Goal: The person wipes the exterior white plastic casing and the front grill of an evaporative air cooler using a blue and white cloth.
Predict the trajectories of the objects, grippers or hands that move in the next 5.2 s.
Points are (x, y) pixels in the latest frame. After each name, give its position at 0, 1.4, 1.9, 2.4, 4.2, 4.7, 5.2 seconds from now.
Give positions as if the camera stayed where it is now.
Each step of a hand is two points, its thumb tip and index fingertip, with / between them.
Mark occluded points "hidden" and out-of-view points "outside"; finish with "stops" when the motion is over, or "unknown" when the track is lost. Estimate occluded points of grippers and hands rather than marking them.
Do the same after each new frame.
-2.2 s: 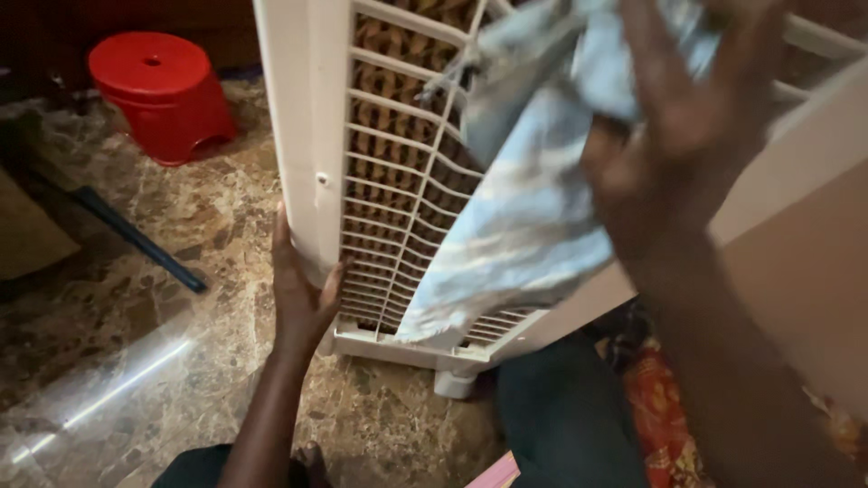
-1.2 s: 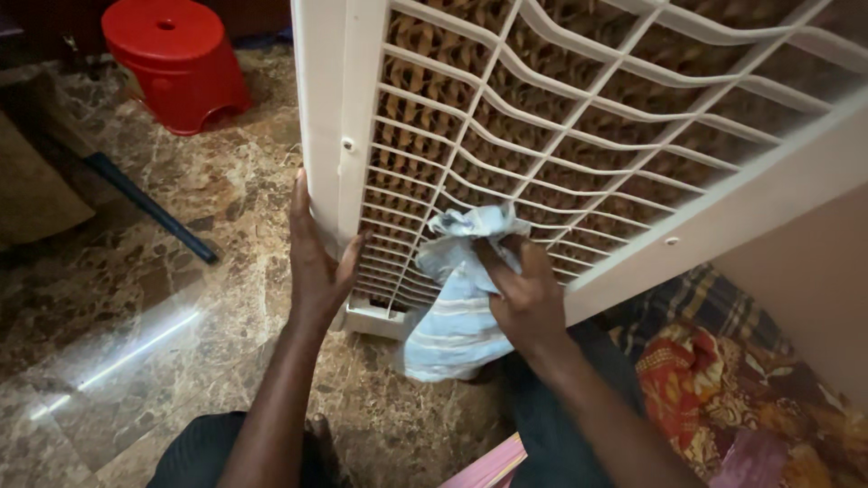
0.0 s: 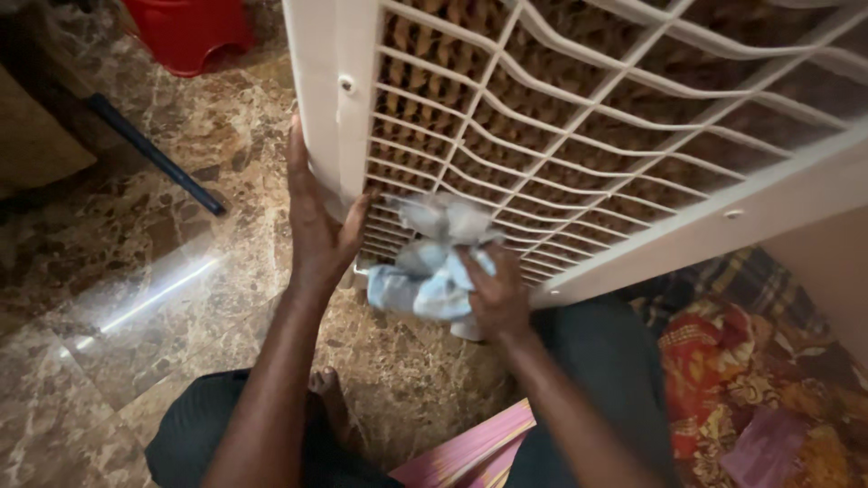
blue and white striped cloth: (434, 264) (451, 335) (420, 310) (410, 303) (463, 99) (452, 83) outside
left hand: (372, 190)/(299, 127) (373, 186)/(297, 121) (374, 183)/(292, 122) (372, 186)/(285, 123) (387, 198)/(296, 118) (380, 197)/(298, 120) (366, 195)/(300, 123)
right hand: (481, 280)/(462, 246) (455, 316)/(441, 294) (445, 299)/(434, 275) (431, 290)/(415, 274) (570, 13)/outside (575, 76)/outside unknown

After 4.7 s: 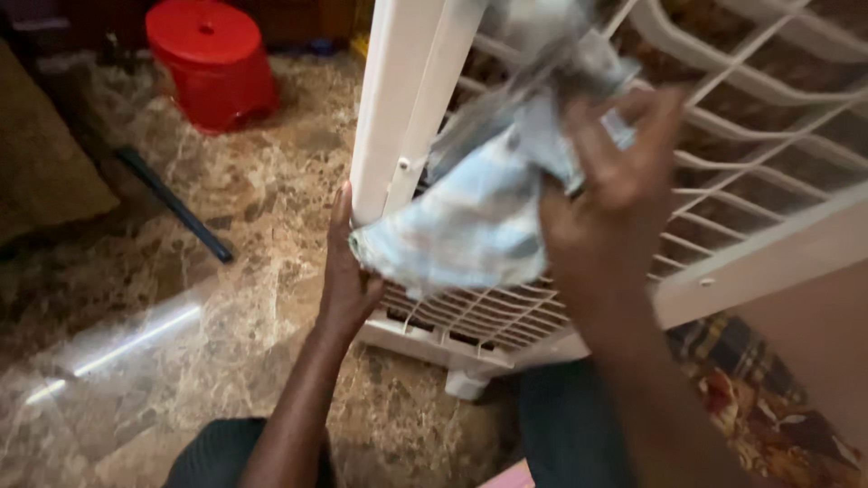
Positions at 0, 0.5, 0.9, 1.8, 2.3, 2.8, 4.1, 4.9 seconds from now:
blue and white striped cloth: (488, 169) (603, 83) (466, 243) (441, 296) (468, 92) (445, 113) (489, 71) (446, 106)
left hand: (408, 255)/(344, 187) (394, 252)/(346, 189) (396, 254)/(348, 190) (396, 247)/(350, 187) (395, 256)/(352, 192) (400, 257)/(370, 216) (394, 258)/(341, 192) (400, 265)/(353, 200)
right hand: (587, 169)/(585, 111) outside (515, 245)/(511, 185) (459, 299)/(453, 251) outside (530, 4)/outside outside outside

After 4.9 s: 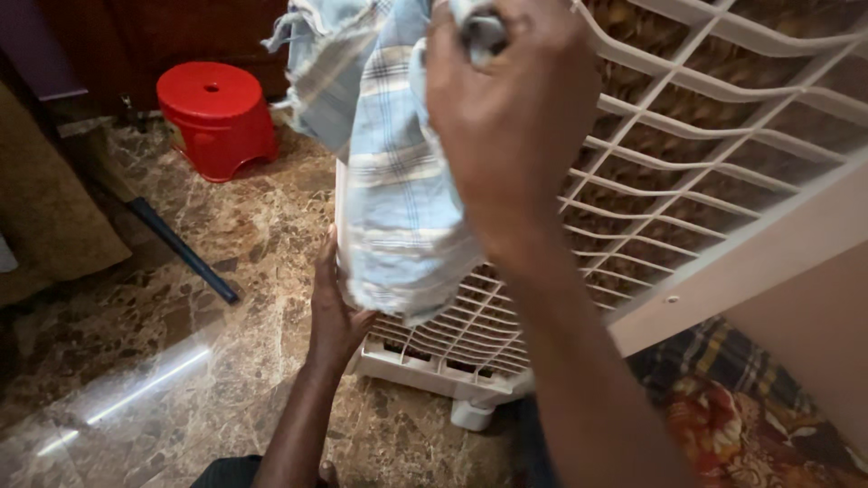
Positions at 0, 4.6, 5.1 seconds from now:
left hand: (388, 299)/(339, 240) (384, 279)/(364, 262) (379, 277)/(366, 263)

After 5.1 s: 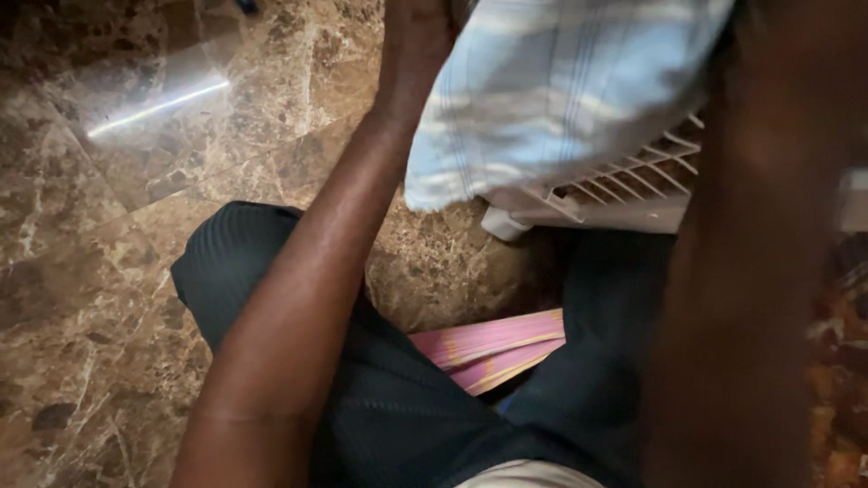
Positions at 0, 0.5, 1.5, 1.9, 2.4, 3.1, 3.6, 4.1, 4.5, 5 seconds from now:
blue and white striped cloth: hidden (562, 89) (533, 1) outside (543, 31) (525, 23) (523, 2) (543, 179) (555, 244) (538, 304)
left hand: (489, 4)/outside (485, 35)/outside (445, 22)/outside outside outside outside (476, 10)/outside outside (533, 7)/outside (485, 25)/outside

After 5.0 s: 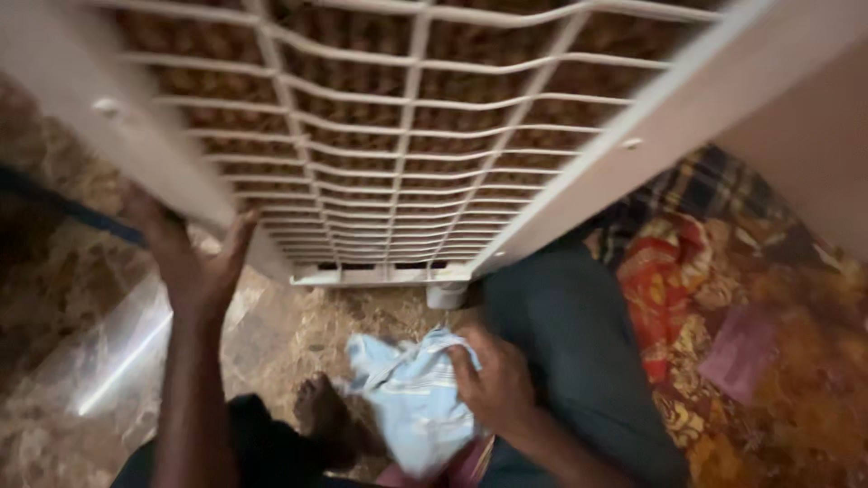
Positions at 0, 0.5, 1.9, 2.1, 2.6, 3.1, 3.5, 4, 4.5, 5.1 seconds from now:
blue and white striped cloth: (414, 396) (426, 342) (457, 356) (455, 358) (427, 361) (390, 368) (277, 325) (186, 317) (202, 298) (215, 321)
left hand: (256, 220)/(133, 178) (197, 243)/(124, 220) (160, 218)/(100, 179) (167, 229)/(118, 188) (170, 203)/(91, 209) (192, 202)/(119, 173) (94, 218)/(120, 168) (54, 209)/(139, 164) (63, 213)/(141, 167) (74, 210)/(143, 168)
right hand: (452, 347)/(457, 342) (440, 329)/(456, 345) (469, 311)/(457, 300) (464, 312)/(452, 308) (452, 307)/(440, 308) (420, 328)/(406, 318) (250, 286)/(253, 255) (172, 258)/(176, 216) (178, 245)/(188, 210) (218, 263)/(220, 230)

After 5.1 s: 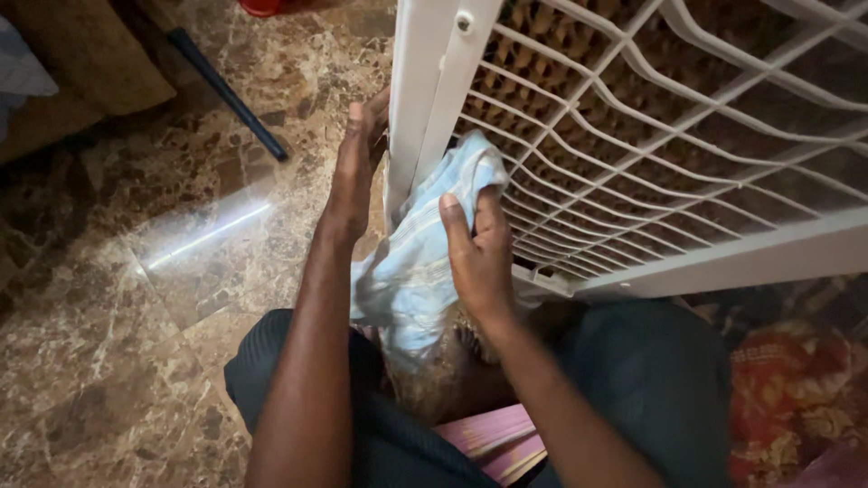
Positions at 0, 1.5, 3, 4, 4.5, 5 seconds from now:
blue and white striped cloth: (418, 251) (406, 252) (405, 255) (403, 260) (403, 261) (399, 269)
right hand: (446, 199)/(450, 170) (429, 206)/(422, 193) (424, 203)/(420, 196) (420, 218)/(416, 207) (419, 216)/(416, 213) (418, 229)/(415, 216)

